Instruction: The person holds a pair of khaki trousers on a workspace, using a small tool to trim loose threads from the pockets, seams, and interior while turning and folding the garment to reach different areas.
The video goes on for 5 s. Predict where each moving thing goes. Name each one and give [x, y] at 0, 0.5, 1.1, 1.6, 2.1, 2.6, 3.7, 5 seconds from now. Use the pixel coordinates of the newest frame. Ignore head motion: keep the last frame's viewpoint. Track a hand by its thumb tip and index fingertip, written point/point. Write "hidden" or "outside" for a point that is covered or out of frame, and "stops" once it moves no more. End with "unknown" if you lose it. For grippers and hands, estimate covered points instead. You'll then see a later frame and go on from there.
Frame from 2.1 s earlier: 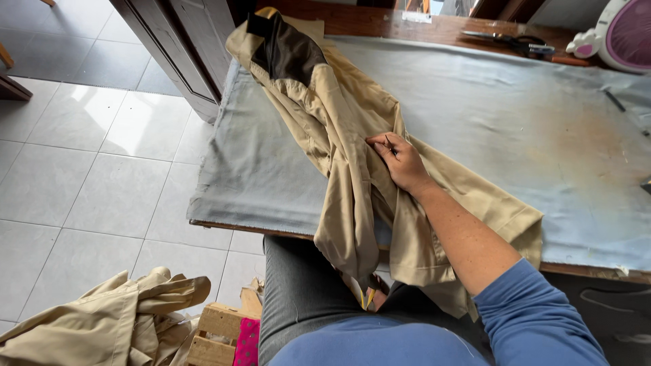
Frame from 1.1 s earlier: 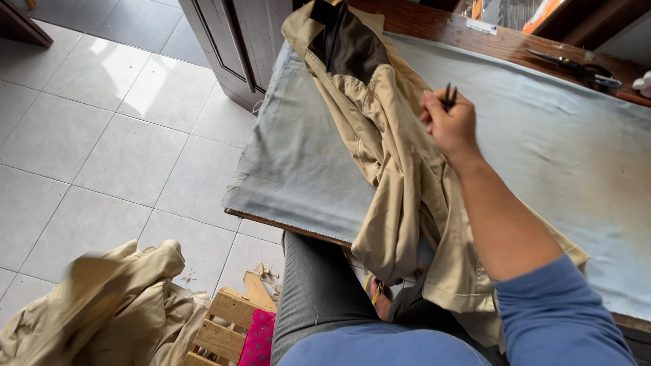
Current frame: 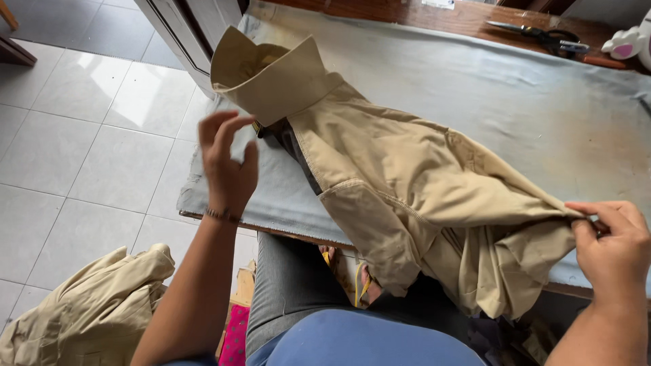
khaki shirt with dark panel: [397, 178] [395, 180] [384, 190] [394, 204] [406, 198] [403, 193] [375, 201] [354, 206]
small black thread snips: [596, 226] [421, 247] hidden hidden [347, 192] [339, 187] [392, 109] [399, 104]
left hand: [251, 154]/[259, 136] [317, 192]/[296, 171] [269, 137]/[241, 114] [266, 224]/[257, 218] [308, 217]/[305, 209] [310, 219]/[307, 213] [294, 278]/[296, 270] [255, 247]/[246, 227]
right hand: [584, 224]/[571, 211] [397, 256]/[397, 241] [523, 229]/[540, 221] unknown

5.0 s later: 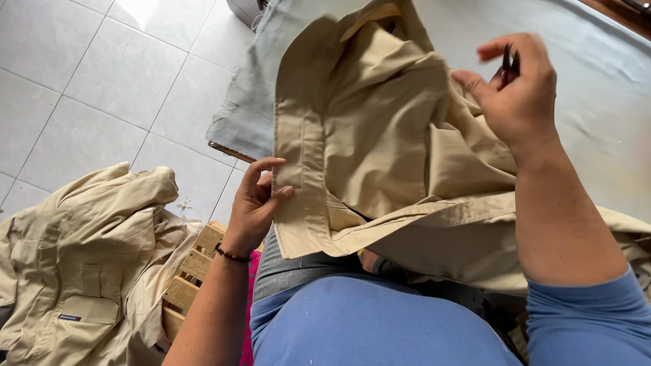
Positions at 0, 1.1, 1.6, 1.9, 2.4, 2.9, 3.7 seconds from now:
khaki shirt with dark panel: [407, 173] [440, 180] [432, 154] [432, 135] [452, 152] [479, 164] [465, 160]
small black thread snips: [511, 63] [582, 244] outside outside [543, 232] [533, 296] [488, 235]
right hand: [454, 86]/[475, 73] [584, 239]/[591, 212] [637, 220]/[647, 220] [628, 189]/[625, 200] [510, 226]/[512, 220] [498, 300]/[502, 315] [459, 234]/[458, 239]

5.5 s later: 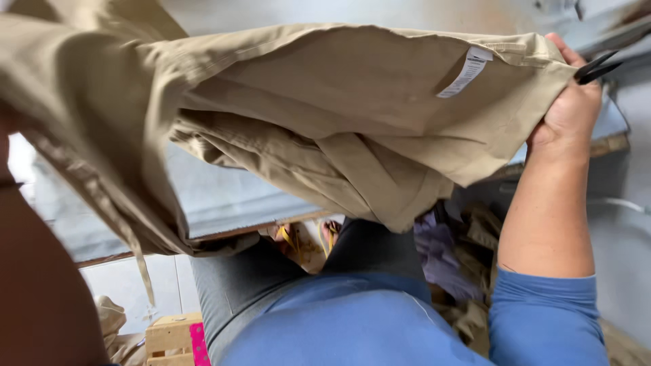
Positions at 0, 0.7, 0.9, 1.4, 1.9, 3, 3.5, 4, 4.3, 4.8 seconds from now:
khaki shirt with dark panel: [295, 112] [289, 110] [288, 114] [249, 126] [257, 117] [332, 105] hidden hidden hidden hidden
small black thread snips: [596, 69] [583, 51] [557, 56] [324, 155] [232, 148] [407, 84] hidden hidden hidden [141, 233]
left hand: outside/[11, 44] [22, 51]/outside [20, 51]/outside [179, 194]/[127, 185] [192, 166]/[195, 161] [150, 259]/[149, 255] [250, 200]/[239, 176] [254, 258]/[235, 226] [205, 330]/[171, 316] outside
right hand: [549, 82]/[553, 71] [533, 51]/[530, 42] [535, 41]/[524, 37] [288, 156]/[287, 152] [202, 153]/[207, 157] [378, 92]/[381, 69] unknown

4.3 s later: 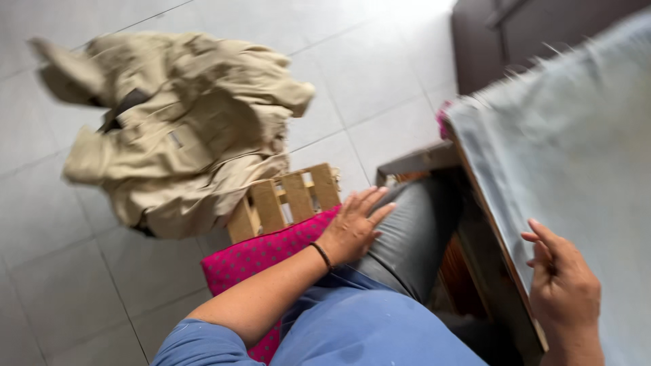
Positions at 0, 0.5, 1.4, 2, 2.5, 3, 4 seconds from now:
khaki shirt with dark panel: [188, 122] [188, 122] [247, 125] [376, 95] [561, 183] [490, 182] [382, 202]
small black thread snips: hidden [494, 180] [512, 127] [531, 71] outside outside hidden
left hand: [380, 241]/[395, 213] [237, 171]/[242, 164] [311, 171]/[315, 168] [261, 151]/[260, 148] [374, 143]/[371, 139] [382, 151]/[381, 150] unknown
right hand: [546, 252]/[537, 230] [488, 167]/[484, 164] [341, 136]/[341, 130] [493, 75]/[500, 39] outside outside [513, 289]/[516, 266]

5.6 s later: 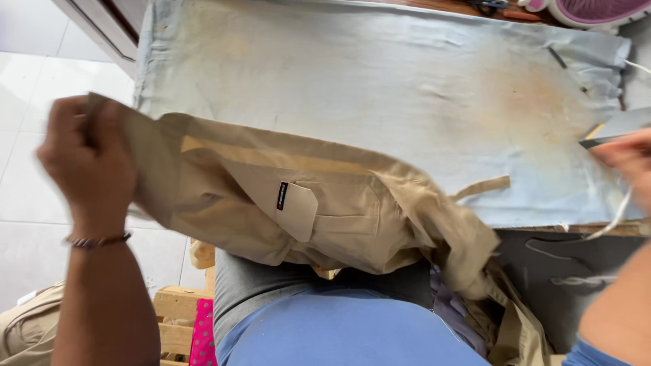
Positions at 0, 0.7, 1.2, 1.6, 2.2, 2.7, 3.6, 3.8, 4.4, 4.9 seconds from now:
khaki shirt with dark panel: [325, 208] [325, 218] [357, 191] [341, 197] [356, 205] [361, 204] [362, 201] [356, 201] [347, 197] [351, 200]
small black thread snips: [595, 144] [547, 119] [525, 108] [491, 175] [499, 170] [415, 168] [406, 159] [412, 158] [373, 183] [379, 184]
left hand: [107, 114]/[101, 125] [146, 132]/[144, 138] [176, 129]/[162, 100] [254, 201]/[225, 150] [383, 175]/[388, 161] [390, 160]/[388, 160] [390, 155]/[389, 155] [376, 130]/[370, 133] [326, 198]/[319, 185] [349, 174]/[347, 174]

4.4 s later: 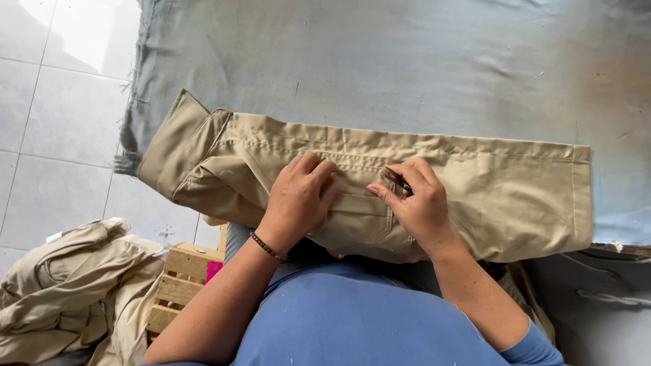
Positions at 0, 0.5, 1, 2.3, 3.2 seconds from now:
khaki shirt with dark panel: [366, 193] [371, 195] [368, 195] [354, 199] [346, 208]
left hand: [343, 192]/[336, 176] [372, 165]/[370, 165] [371, 169]/[368, 168] [309, 207]/[304, 213] [284, 210]/[281, 197]
right hand: [372, 191]/[388, 177] [372, 194]/[390, 177] [389, 176]/[386, 167] [361, 192]/[382, 174] [361, 191]/[380, 173]

